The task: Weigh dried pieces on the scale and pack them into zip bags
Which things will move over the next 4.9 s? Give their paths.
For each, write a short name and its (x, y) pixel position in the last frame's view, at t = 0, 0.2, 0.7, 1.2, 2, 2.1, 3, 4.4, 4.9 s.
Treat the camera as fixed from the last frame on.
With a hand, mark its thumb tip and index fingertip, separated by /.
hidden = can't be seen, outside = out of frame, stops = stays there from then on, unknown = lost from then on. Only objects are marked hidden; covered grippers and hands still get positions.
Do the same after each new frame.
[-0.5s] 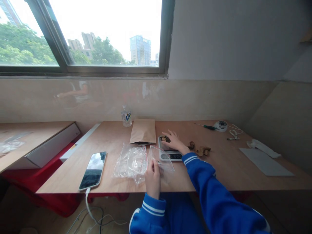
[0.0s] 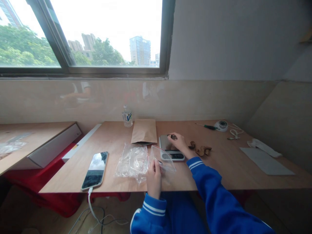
clear zip bag: (163, 161) (164, 161) (162, 164) (162, 165) (162, 167) (162, 167) (169, 165) (174, 166) (175, 166)
pale and dark dried slices: (173, 138) (170, 141) (165, 144) (161, 163) (162, 166) (163, 167) (171, 169) (175, 169) (176, 169)
left hand: (157, 160)/(160, 169) (158, 160)/(161, 168) (156, 161)/(159, 170) (155, 161)/(159, 170) (155, 161)/(159, 168) (155, 161)/(159, 168) (156, 160)/(152, 156) (160, 156)/(158, 157) (163, 157)/(162, 158)
right hand: (168, 137)/(169, 136) (167, 134)/(165, 139) (161, 140)/(161, 144) (160, 140)/(161, 141) (161, 155)/(166, 165) (161, 156)/(166, 170) (181, 158)/(177, 160) (189, 157)/(187, 156) (187, 157)/(185, 156)

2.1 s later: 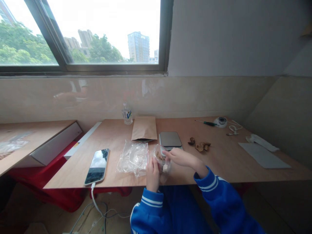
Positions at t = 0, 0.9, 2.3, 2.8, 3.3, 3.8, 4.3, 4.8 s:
clear zip bag: (162, 162) (169, 160) (174, 161) (174, 161) stops
pale and dark dried slices: (163, 162) (171, 164) (174, 164) (175, 164) stops
left hand: (155, 157)/(159, 163) (157, 156)/(152, 152) (160, 152)/(158, 153) (163, 153)/(162, 154) (164, 153)/(162, 153) (166, 154)/(166, 154) stops
right hand: (161, 151)/(166, 165) (181, 153)/(176, 155) (188, 152)/(187, 151) (187, 152)/(185, 151) (187, 153)/(185, 152) (185, 153)/(183, 152) stops

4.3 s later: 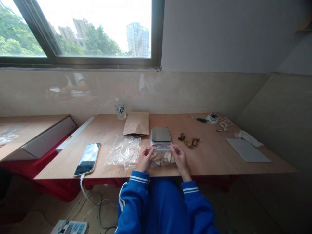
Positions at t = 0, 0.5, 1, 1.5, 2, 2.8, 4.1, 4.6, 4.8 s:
clear zip bag: (162, 157) (162, 158) (162, 159) (163, 159) (163, 159) (163, 161) (161, 159) (194, 159) (193, 156)
pale and dark dried slices: (162, 159) (163, 161) (162, 161) (163, 161) (163, 162) (163, 163) (161, 163) (195, 163) (195, 159)
left hand: (154, 148)/(154, 148) (156, 148)/(155, 148) (155, 149)/(155, 148) (157, 150)/(157, 149) (158, 151)/(158, 150) (161, 152)/(161, 152) (152, 148)/(156, 153) (146, 146)/(153, 152) (147, 146)/(153, 152)
right hand: (172, 148)/(171, 147) (171, 148)/(170, 147) (171, 148)/(170, 148) (170, 149)/(170, 148) (167, 151)/(166, 150) (165, 153)/(164, 152) (163, 151)/(161, 155) (193, 146)/(193, 144) (189, 141)/(191, 134)

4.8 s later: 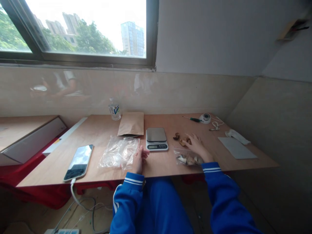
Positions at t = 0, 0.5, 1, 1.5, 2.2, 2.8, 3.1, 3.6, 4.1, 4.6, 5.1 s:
clear zip bag: (188, 158) (188, 158) (188, 158) (188, 158) (186, 153) (182, 136) stops
pale and dark dried slices: (189, 160) (189, 160) (189, 160) (188, 157) (187, 156) (182, 138) stops
bunch of brown dried slices: (186, 141) (185, 136) (152, 134) (154, 133) stops
dark curled dried piece: (176, 136) (176, 136) (176, 136) (174, 134) (155, 136) (155, 136) (155, 136) (155, 136) hidden hidden hidden
round dark-rimmed dried slice: hidden hidden (148, 138) (141, 138) (141, 138) (141, 138) (141, 138) (143, 138) (148, 135) (151, 136) (151, 136)
left hand: (142, 147)/(148, 152) (144, 147)/(149, 153) (144, 147)/(149, 153) (144, 147)/(149, 153) (143, 147)/(149, 153) (144, 147)/(150, 154) (143, 144)/(144, 144) (140, 141)/(142, 140) (147, 135)/(147, 133) (139, 143)/(141, 144) (136, 140)/(133, 134)
right hand: (183, 140)/(185, 134) (181, 137)/(180, 136) (154, 136)/(154, 129) (173, 135)/(171, 134) (179, 156)/(183, 149) (181, 148)/(178, 141) (182, 149)/(178, 145) stops

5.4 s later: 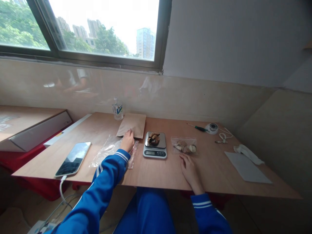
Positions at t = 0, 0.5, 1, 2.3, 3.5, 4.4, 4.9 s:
left hand: (132, 138)/(134, 131) (129, 143)/(127, 138) (133, 140)/(133, 136) (133, 138)/(132, 138) (163, 143)/(165, 142) (129, 141)/(130, 137) (134, 139)/(135, 139)

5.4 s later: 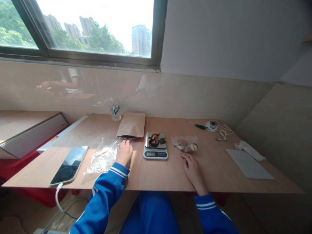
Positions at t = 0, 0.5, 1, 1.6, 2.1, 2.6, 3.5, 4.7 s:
dark dried slice: (162, 140) (162, 140) (162, 140) (165, 142) (171, 151) (174, 155) stops
left hand: (131, 146)/(131, 142) (132, 137)/(132, 138) (133, 138)/(132, 140) (134, 137)/(134, 138) (133, 138)/(133, 136) (135, 136)/(132, 134) unknown
right hand: (185, 160)/(180, 155) (186, 160)/(180, 156) (185, 160)/(180, 156) (168, 143)/(165, 144) (168, 151)/(168, 148) (167, 141)/(165, 136) (173, 153)/(170, 151) (174, 153)/(171, 152)

